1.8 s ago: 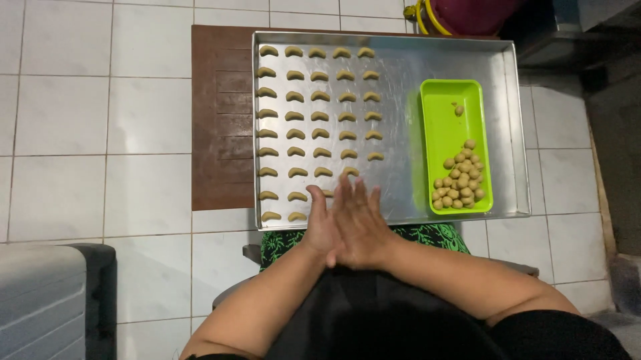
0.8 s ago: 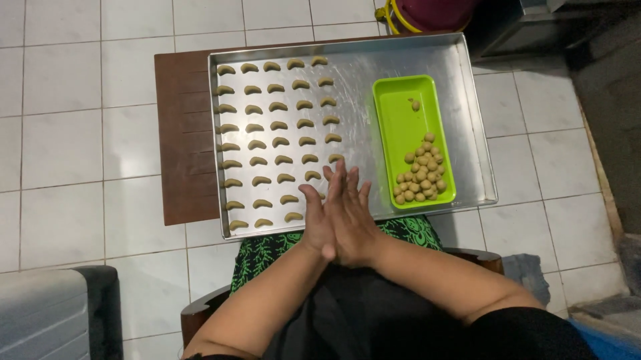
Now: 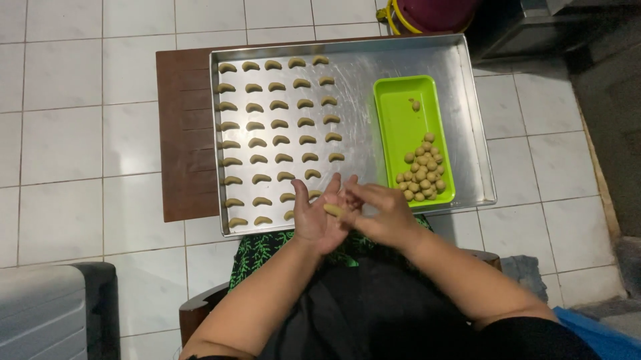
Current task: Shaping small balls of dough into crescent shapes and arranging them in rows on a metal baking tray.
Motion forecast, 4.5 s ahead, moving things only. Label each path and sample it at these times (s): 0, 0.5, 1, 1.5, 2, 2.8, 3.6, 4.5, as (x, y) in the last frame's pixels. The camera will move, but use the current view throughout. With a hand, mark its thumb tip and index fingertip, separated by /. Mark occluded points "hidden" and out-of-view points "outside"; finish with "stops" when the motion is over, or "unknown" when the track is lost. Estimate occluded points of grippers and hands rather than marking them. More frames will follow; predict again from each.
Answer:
piece of tan dough: (333, 210) (337, 191) (340, 178) (338, 174) stops
left hand: (289, 185)/(340, 174) (334, 188)/(331, 170) (295, 176)/(294, 172) (304, 177)/(298, 173) (312, 177)/(306, 171) (294, 176)/(340, 171) (313, 181)/(372, 182) (306, 182)/(354, 172)
right hand: (338, 213)/(341, 188) (343, 220)/(342, 217) (341, 180)/(344, 171) (337, 178)/(340, 167) (408, 165)/(405, 162) (313, 261)/(310, 190) (324, 211)/(356, 150) (332, 206)/(364, 147)

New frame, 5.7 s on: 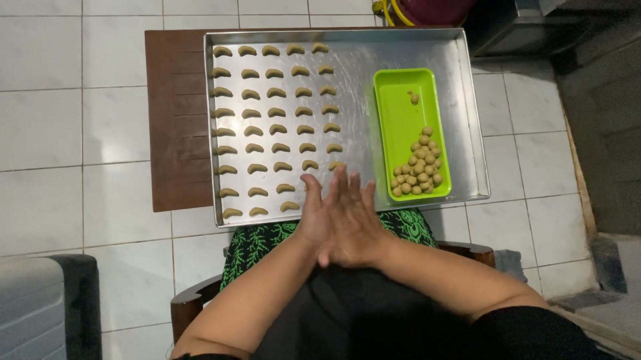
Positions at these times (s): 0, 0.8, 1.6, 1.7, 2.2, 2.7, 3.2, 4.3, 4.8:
piece of tan dough: hidden hidden hidden hidden (333, 215) (335, 206) (339, 207) (344, 187) (335, 186)
left hand: (301, 172)/(354, 164) (305, 172)/(367, 169) (300, 177)/(347, 157) (297, 176)/(347, 156) (294, 171)/(359, 157) (291, 174)/(356, 160) (306, 174)/(322, 164) (275, 157)/(284, 152) (294, 163)/(298, 160)
right hand: (317, 268)/(335, 183) (330, 203)/(360, 142) (322, 265)/(334, 173) (317, 246)/(338, 168) (319, 234)/(341, 164) (328, 199)/(349, 145) (338, 217)/(337, 201) (347, 191)/(349, 183) (337, 191)/(337, 184)

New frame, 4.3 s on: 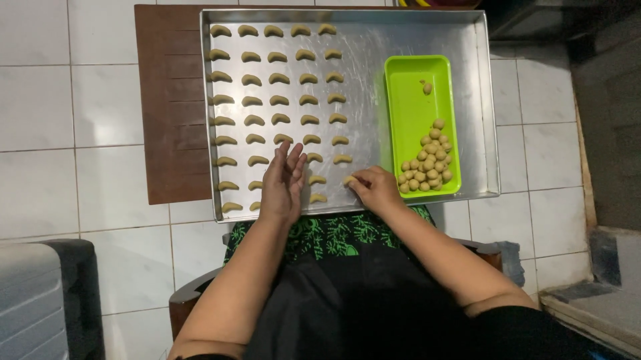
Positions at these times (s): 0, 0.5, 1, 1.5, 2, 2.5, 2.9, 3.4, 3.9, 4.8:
left hand: (277, 149)/(286, 142) (297, 155)/(301, 150) (305, 157)/(308, 152) (309, 157)/(316, 153) (304, 159)/(359, 163) (297, 173)/(348, 160) (292, 173)/(357, 151) (313, 271)/(337, 168) (295, 166)/(366, 158) (304, 171)/(373, 167)
right hand: (350, 183)/(353, 175) (340, 183)/(341, 175) (403, 171)/(409, 164) (400, 159)/(404, 152) (343, 193)/(339, 152) (317, 283)/(323, 189) (320, 207)/(341, 159) (326, 242)/(355, 162) (323, 226)/(358, 155) (313, 280)/(333, 184)

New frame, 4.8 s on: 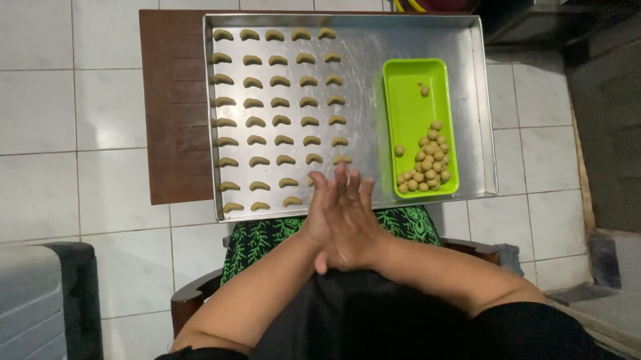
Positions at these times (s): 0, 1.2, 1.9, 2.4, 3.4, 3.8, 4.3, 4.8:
piece of tan dough: hidden hidden hidden hidden hidden (357, 188) (342, 196) (343, 196)
left hand: (304, 169)/(372, 165) (301, 171)/(356, 156) (302, 177)/(346, 156) (304, 171)/(353, 152) (340, 174)/(331, 152) (272, 152)/(279, 138) (287, 148)/(289, 143) (306, 151)/(305, 146)
right hand: (313, 276)/(333, 181) (331, 203)/(366, 141) (334, 199)/(369, 134) (323, 260)/(341, 168) (343, 204)/(342, 201) (359, 191)/(359, 182) (341, 202)/(340, 193) (406, 162)/(399, 141)

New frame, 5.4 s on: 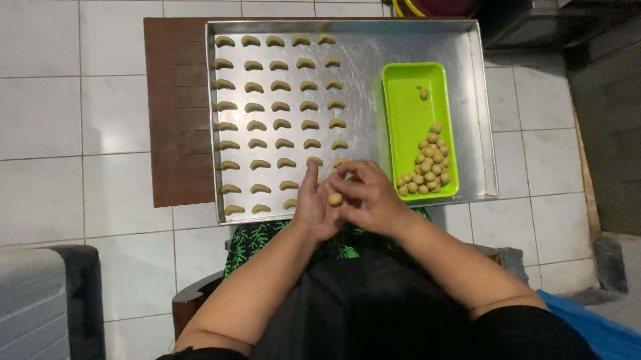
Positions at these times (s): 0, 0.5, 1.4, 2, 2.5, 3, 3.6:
piece of tan dough: (335, 199) hidden hidden hidden hidden (342, 224) hidden
left hand: (311, 162)/(353, 162) (310, 261)/(337, 161) (313, 178)/(374, 170) (304, 179)/(350, 162) (308, 178)/(367, 167) (293, 173)/(372, 163) (324, 269)/(325, 182)
right hand: (330, 213)/(330, 186) (321, 230)/(344, 157) (326, 222)/(364, 143) (332, 208)/(364, 141) (312, 286)/(334, 185) (324, 206)/(354, 153) (329, 221)/(362, 152)

